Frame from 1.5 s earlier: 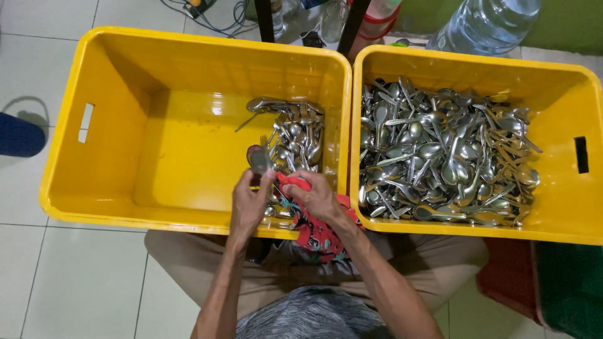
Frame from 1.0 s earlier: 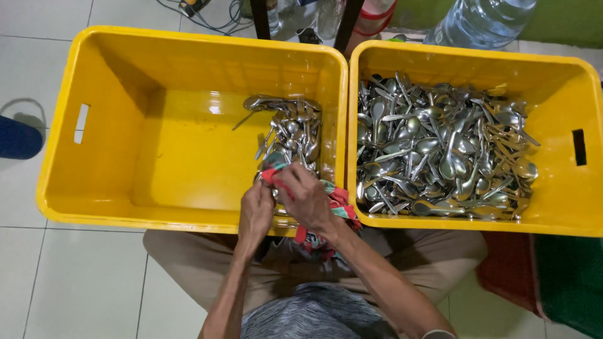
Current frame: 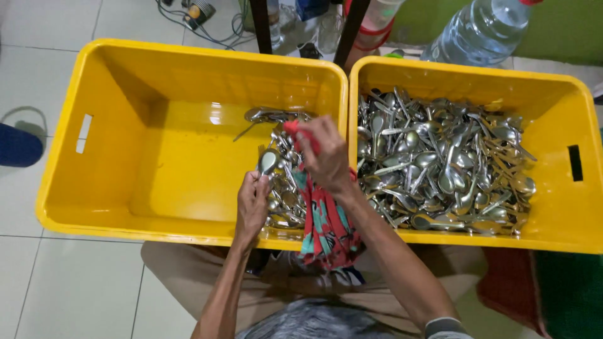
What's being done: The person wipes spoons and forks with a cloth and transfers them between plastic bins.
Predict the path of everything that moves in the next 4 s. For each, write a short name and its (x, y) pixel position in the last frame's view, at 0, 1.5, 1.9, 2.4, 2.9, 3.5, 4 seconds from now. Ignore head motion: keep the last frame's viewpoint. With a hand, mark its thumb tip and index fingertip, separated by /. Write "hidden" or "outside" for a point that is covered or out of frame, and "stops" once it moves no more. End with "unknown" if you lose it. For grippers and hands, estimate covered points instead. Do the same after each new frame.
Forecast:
flat-bottomed steel soup spoon: (267, 166) (278, 166) (296, 137) (265, 159) (267, 173) (268, 158) (267, 173)
left hand: (264, 177)/(268, 183) (268, 176)/(265, 168) (326, 192)/(324, 190) (284, 160)/(282, 154) (255, 157)/(269, 171) (270, 173)/(277, 166) (276, 178)/(261, 163)
right hand: (302, 130)/(299, 124) (289, 149)/(284, 150) (319, 131)/(312, 134) (289, 152)/(283, 151) (279, 161)/(274, 157) (307, 132)/(306, 133) (286, 155)/(286, 150)

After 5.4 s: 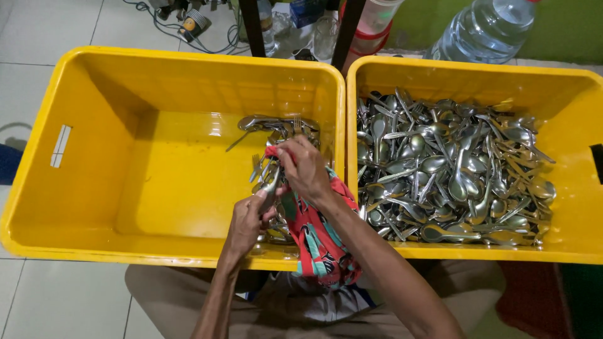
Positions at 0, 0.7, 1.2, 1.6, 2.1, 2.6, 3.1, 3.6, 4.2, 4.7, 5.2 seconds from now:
red and teal patterned cloth: (320, 231) (320, 242) (319, 236) (320, 238) (319, 235) (318, 233) (317, 240) (320, 245) (315, 239) (306, 237) (301, 217)
flat-bottomed steel soup spoon: (269, 191) (243, 188) (261, 185) (263, 183) (265, 180) (267, 177) (243, 172) (240, 162) (267, 176) (293, 117) (421, 151)
left hand: (263, 192)/(271, 213) (217, 170)/(233, 160) (247, 162)/(265, 148) (247, 165)/(268, 149) (263, 163)/(270, 159) (253, 151)/(270, 141) (226, 147)/(250, 146) (249, 153)/(237, 144) (267, 166)/(285, 179) (261, 118)/(304, 108) (285, 178)/(290, 161)
right hand: (281, 150)/(278, 149) (261, 195)/(255, 195) (265, 168)/(266, 163) (259, 177)/(261, 170) (272, 173)/(270, 157) (274, 160)/(274, 148) (278, 189)/(272, 197) (260, 193)/(262, 186) (278, 153)/(282, 154) (270, 167)/(273, 174) (290, 147)/(285, 144)

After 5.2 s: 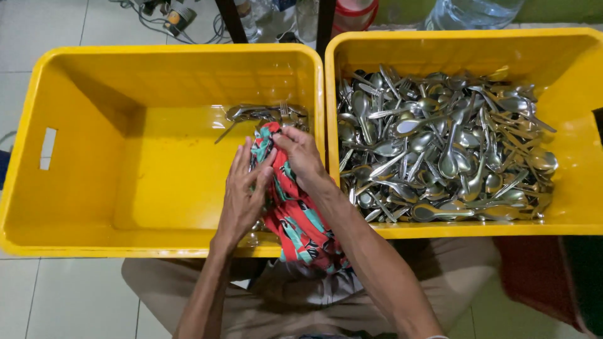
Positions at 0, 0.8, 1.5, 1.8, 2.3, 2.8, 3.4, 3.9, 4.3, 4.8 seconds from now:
red and teal patterned cloth: (292, 207) (299, 198) (297, 205) (297, 204) (303, 216) (303, 218) (304, 219) (307, 219) (301, 221) (295, 219)
slim steel spoon: hidden hidden (229, 138) (225, 157) (238, 159) (238, 151) (240, 154) (243, 157) (239, 154) (237, 152)
left hand: (269, 170)/(273, 152) (236, 190)/(234, 185) (212, 150)/(207, 150) (203, 147)/(203, 149) (232, 151)/(235, 152) (237, 147)/(244, 151) (241, 155)/(248, 155) (233, 153)/(245, 163) (239, 149)/(248, 157) (238, 147)/(246, 155)
right hand: (275, 136)/(270, 133) (312, 116)/(311, 109) (273, 140)/(278, 131) (277, 137)/(274, 136) (252, 163)/(251, 155) (252, 168)/(255, 171) (253, 167)/(257, 170) (254, 168)/(257, 173) (249, 166)/(253, 174) (245, 166)/(259, 176)

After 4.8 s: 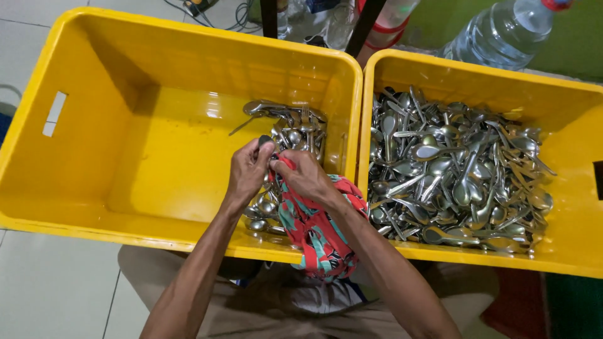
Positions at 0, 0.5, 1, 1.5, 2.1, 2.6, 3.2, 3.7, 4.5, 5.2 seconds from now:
red and teal patterned cloth: (316, 224) (320, 230) (316, 221) (316, 225) (329, 219) (316, 222) (313, 227) (330, 231) stops
slim steel spoon: (267, 148) (246, 148) (277, 168) (264, 144) (319, 109) (288, 120) (229, 134) (273, 170) (270, 176) (264, 175)
left hand: (270, 144)/(274, 153) (232, 133)/(241, 142) (270, 149)/(276, 157) (267, 140)/(272, 146) (314, 203)/(314, 201) (281, 157)/(276, 147) (225, 138)/(243, 142) (270, 178)/(270, 192) (273, 182)/(279, 196) (269, 181)/(275, 194)
right hand: (274, 163)/(284, 176) (281, 168)/(283, 179) (290, 156)/(293, 153) (273, 166)/(280, 182) (317, 134)/(311, 148) (296, 145)/(292, 160) (289, 162)/(288, 167) (285, 156)/(290, 158) (278, 164)/(282, 166) (277, 176)/(281, 169)

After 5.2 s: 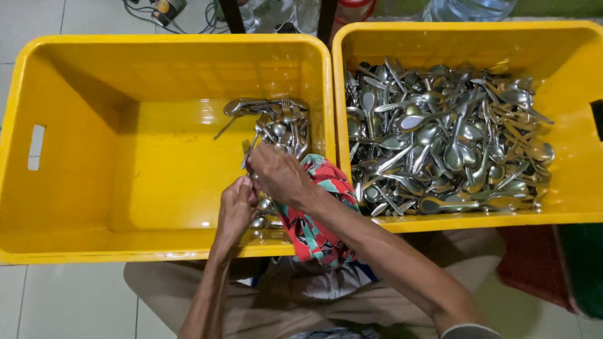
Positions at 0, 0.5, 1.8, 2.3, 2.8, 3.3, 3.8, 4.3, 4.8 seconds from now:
red and teal patterned cloth: (316, 217) (309, 203) (306, 216) (306, 217) (312, 225) (318, 218) (316, 213) stops
slim steel spoon: (251, 173) (251, 165) (264, 165) (245, 171) (249, 153) (253, 131) (394, 100) stops
left hand: (250, 179)/(259, 191) (245, 181)/(258, 191) (255, 177)/(257, 174) (226, 160)/(241, 147) (228, 157)/(246, 156) (219, 111)/(234, 103) (241, 137)/(235, 139) (274, 145)/(280, 137) (265, 132)/(269, 126)
right hand: (257, 172)/(259, 165) (278, 124)/(280, 130) (260, 154)/(259, 153) (258, 151)/(258, 146) (250, 165)/(246, 164) (264, 203)/(267, 201) (268, 211)/(267, 207) (265, 210)/(267, 212) (260, 229)/(262, 201)

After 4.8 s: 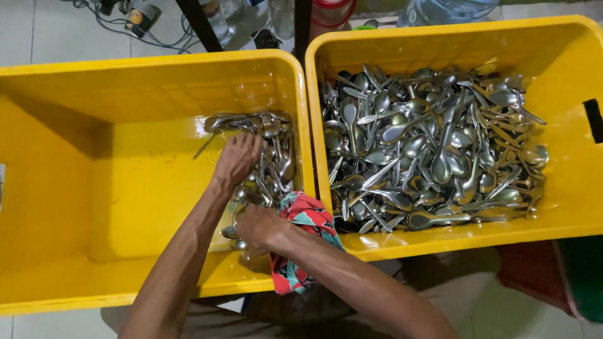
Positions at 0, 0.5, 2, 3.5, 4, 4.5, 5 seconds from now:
red and teal patterned cloth: (301, 235) (281, 240) (286, 248) (292, 253) stops
slim steel spoon: hidden (194, 181) (207, 189) (221, 193) (199, 193) (195, 193) (189, 193)
left hand: (246, 149)/(250, 142) (170, 163)/(170, 163) (197, 179)/(196, 182) (214, 187)/(214, 190) (184, 183)/(187, 182) (177, 181)/(179, 183) (187, 187)/(207, 179)
right hand: (243, 256)/(245, 224) (232, 190)/(240, 192) (223, 203)/(244, 212) (226, 197)/(252, 208) (223, 206)/(242, 215) (217, 212)/(238, 220) (228, 202)/(238, 206)

